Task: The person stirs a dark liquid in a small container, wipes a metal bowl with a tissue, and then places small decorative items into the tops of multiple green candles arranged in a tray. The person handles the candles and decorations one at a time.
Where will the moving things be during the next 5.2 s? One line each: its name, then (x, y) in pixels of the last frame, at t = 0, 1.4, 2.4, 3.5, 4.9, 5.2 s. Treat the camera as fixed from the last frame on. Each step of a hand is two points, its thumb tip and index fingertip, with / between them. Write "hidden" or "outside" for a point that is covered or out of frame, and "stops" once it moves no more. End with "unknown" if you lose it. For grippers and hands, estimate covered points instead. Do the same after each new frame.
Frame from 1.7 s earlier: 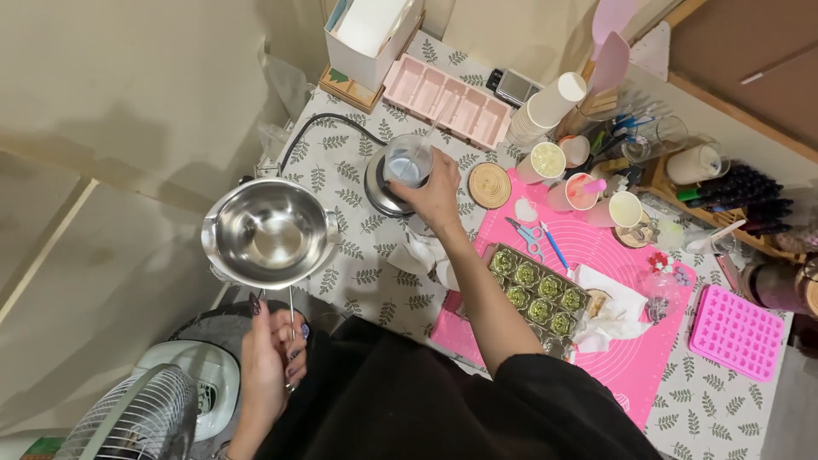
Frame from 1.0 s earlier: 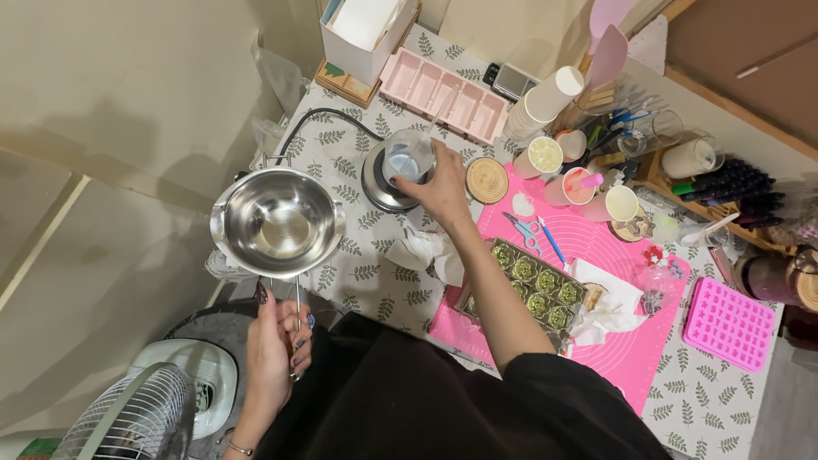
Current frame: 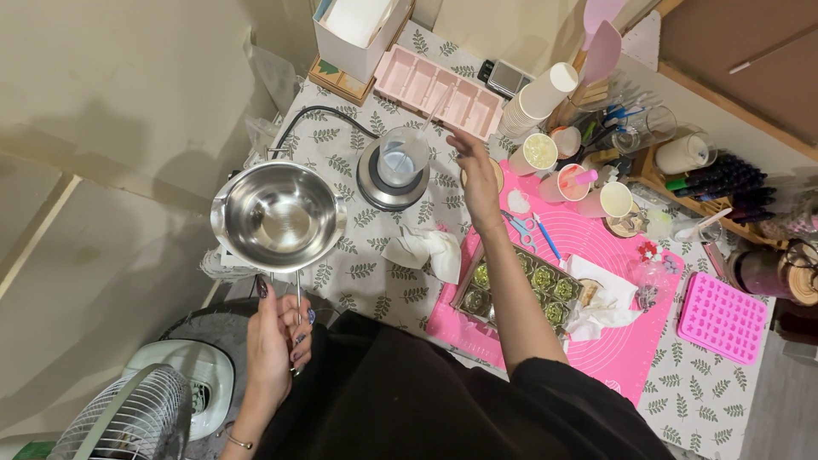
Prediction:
steel melting bowl with wire handle: (279, 216) (295, 214) (296, 204) (299, 197) (299, 192) (301, 191)
clear glass stirring rod: (424, 126) (424, 126) (430, 132) (427, 144) (471, 140) (527, 155)
left hand: (265, 290)/(306, 314) (275, 286)/(315, 314) (278, 275)/(318, 302) (280, 269)/(318, 297) (278, 264)/(316, 294) (281, 261)/(317, 294)
right hand: (464, 160)/(456, 134) (409, 199)/(441, 141) (445, 129)/(441, 124) (440, 141)/(437, 140) (525, 138)/(513, 140) (576, 156)/(559, 158)

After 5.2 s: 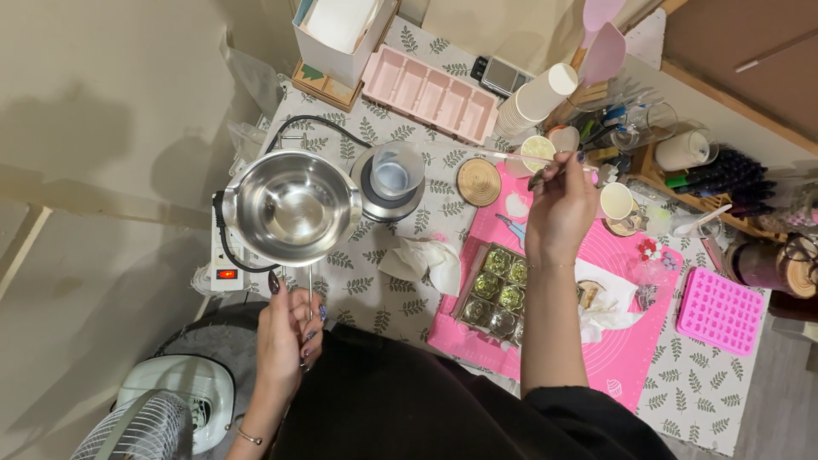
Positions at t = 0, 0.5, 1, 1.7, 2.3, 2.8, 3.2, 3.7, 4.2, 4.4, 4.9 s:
steel melting bowl with wire handle: (293, 208) (294, 209) (295, 205) (324, 232) (354, 284) (364, 289) (365, 271) (390, 260) (398, 271) stops
clear glass stirring rod: (527, 158) (492, 164) (501, 164) (534, 203) (524, 236) (535, 243) (538, 247) (514, 225) (526, 203) (438, 176) (413, 170)
left hand: (277, 283)/(316, 313) (277, 286)/(316, 314) (277, 282)/(317, 310) (297, 307)/(337, 339) (333, 354)/(373, 372) (338, 352)/(377, 377) (332, 314)/(358, 348) (363, 314)/(352, 322) (403, 215)/(366, 162) (416, 204)/(376, 147) (414, 199)/(381, 148)
right hand: (578, 159)/(560, 161) (553, 166)/(536, 167) (564, 174)/(550, 176) (595, 235)/(581, 231) (566, 251)/(550, 247) (568, 250)/(552, 246) (573, 255)/(557, 252) (553, 234)/(538, 232) (552, 207)/(537, 203) (468, 184)/(458, 175) (432, 176)/(425, 169)

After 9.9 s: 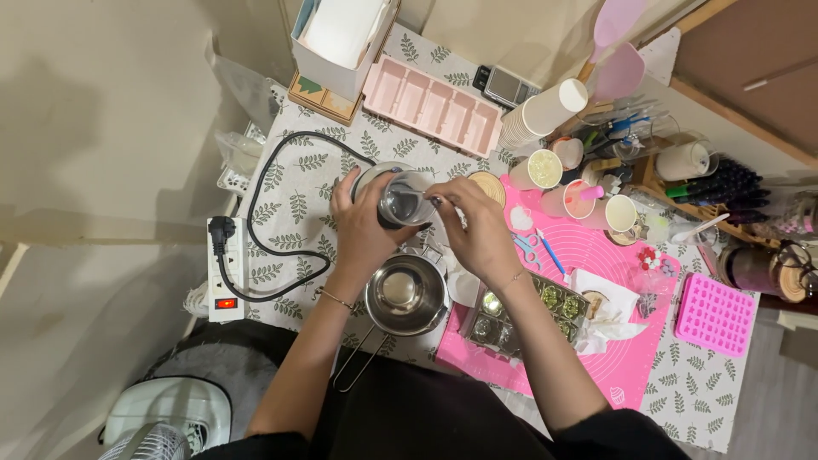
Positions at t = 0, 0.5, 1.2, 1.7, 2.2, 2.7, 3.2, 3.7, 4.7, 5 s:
clear glass stirring rod: (424, 197) (429, 213) (443, 228) (442, 220) (443, 203) (469, 205) (473, 210) (459, 215) (459, 200) (464, 191)
right hand: (440, 200)/(433, 195) (451, 219)/(441, 208) (454, 233)/(447, 222) (451, 222)/(442, 208) (453, 191)/(446, 185) (451, 190)/(445, 185) (451, 188)/(445, 183) (437, 192)/(433, 188) (449, 171)/(440, 166) (456, 165)/(446, 156)

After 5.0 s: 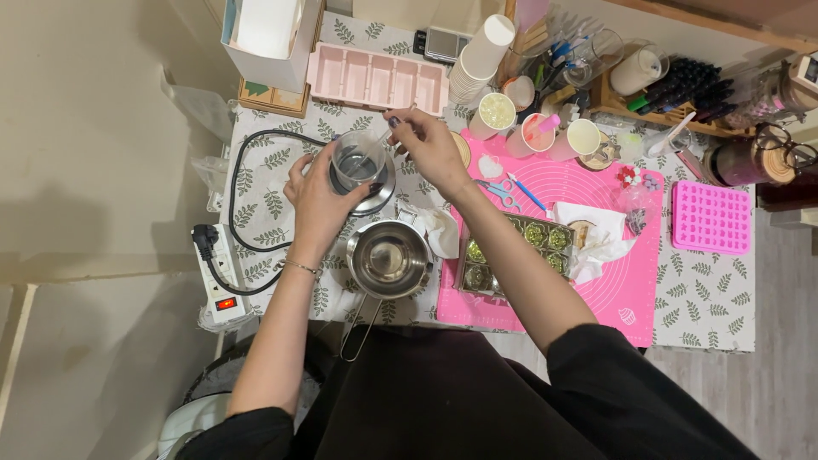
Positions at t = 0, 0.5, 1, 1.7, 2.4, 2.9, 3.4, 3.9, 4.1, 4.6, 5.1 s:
steel melting bowl with wire handle: (389, 258) (389, 258) (389, 258) (389, 258) (389, 258) (378, 251) (343, 270) stops
clear plastic measuring cup: (357, 161) (359, 160) (361, 164) (348, 159) (344, 147) (342, 148) (344, 146) (344, 143) (346, 143) (354, 150) (354, 150)
clear glass stirring rod: (382, 138) (383, 135) (381, 117) stops
crumpled white tissue: (437, 229) (437, 229) (437, 229) (437, 229) (437, 229) (437, 229) (437, 229) (443, 164) (494, 191) (498, 258) (465, 281)
left hand: (372, 193)/(336, 145) (372, 194)/(338, 145) (376, 194)/(344, 143) (364, 190)/(329, 141) (358, 176)/(323, 135) (357, 175)/(319, 133) (359, 175)/(321, 131) (362, 172)/(324, 128) (363, 173)/(326, 128) (369, 211)/(316, 197) (439, 268)/(441, 264)
right hand: (393, 126)/(385, 121) (393, 118)/(384, 117) (410, 204)/(401, 201) (409, 212)/(393, 208) (359, 353)/(345, 336) (384, 313)/(389, 334) (414, 244)/(421, 236) (449, 177)/(451, 165) (496, 195)/(493, 189) (501, 253)/(489, 244) (460, 248)/(447, 250)

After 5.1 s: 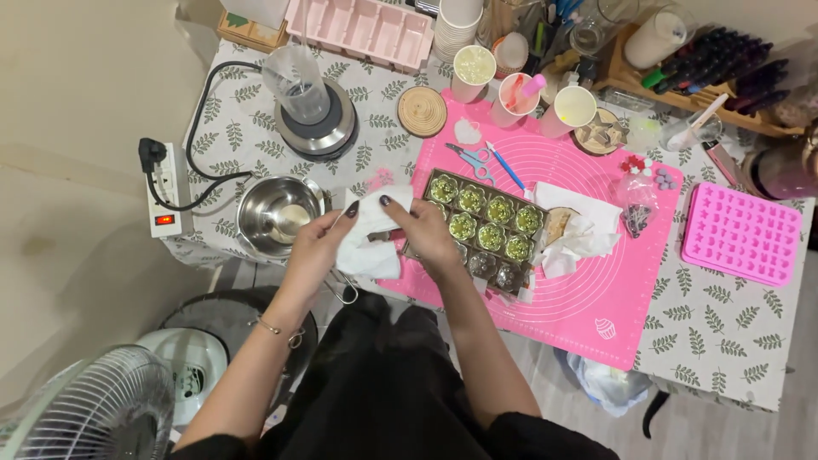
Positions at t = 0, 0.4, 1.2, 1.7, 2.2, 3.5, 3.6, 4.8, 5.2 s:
crumpled white tissue: (372, 233) (357, 244) (315, 262) (319, 259) (327, 261) (313, 257) (313, 256) (284, 237) (177, 183)
left hand: (351, 216)/(362, 217) (310, 226)/(323, 228) (269, 229)/(280, 242) (273, 224)/(284, 239) (278, 223)/(292, 236) (265, 222)/(279, 229) (265, 221)/(278, 229) (285, 197)/(289, 204) (241, 167)/(242, 145)
right hand: (386, 204)/(377, 207) (376, 206)/(364, 200) (317, 179)/(325, 151) (322, 176)/(326, 150) (319, 181)/(328, 151) (319, 185)/(317, 161) (320, 185)/(321, 160) (296, 242)/(293, 209) (304, 182)/(311, 170)

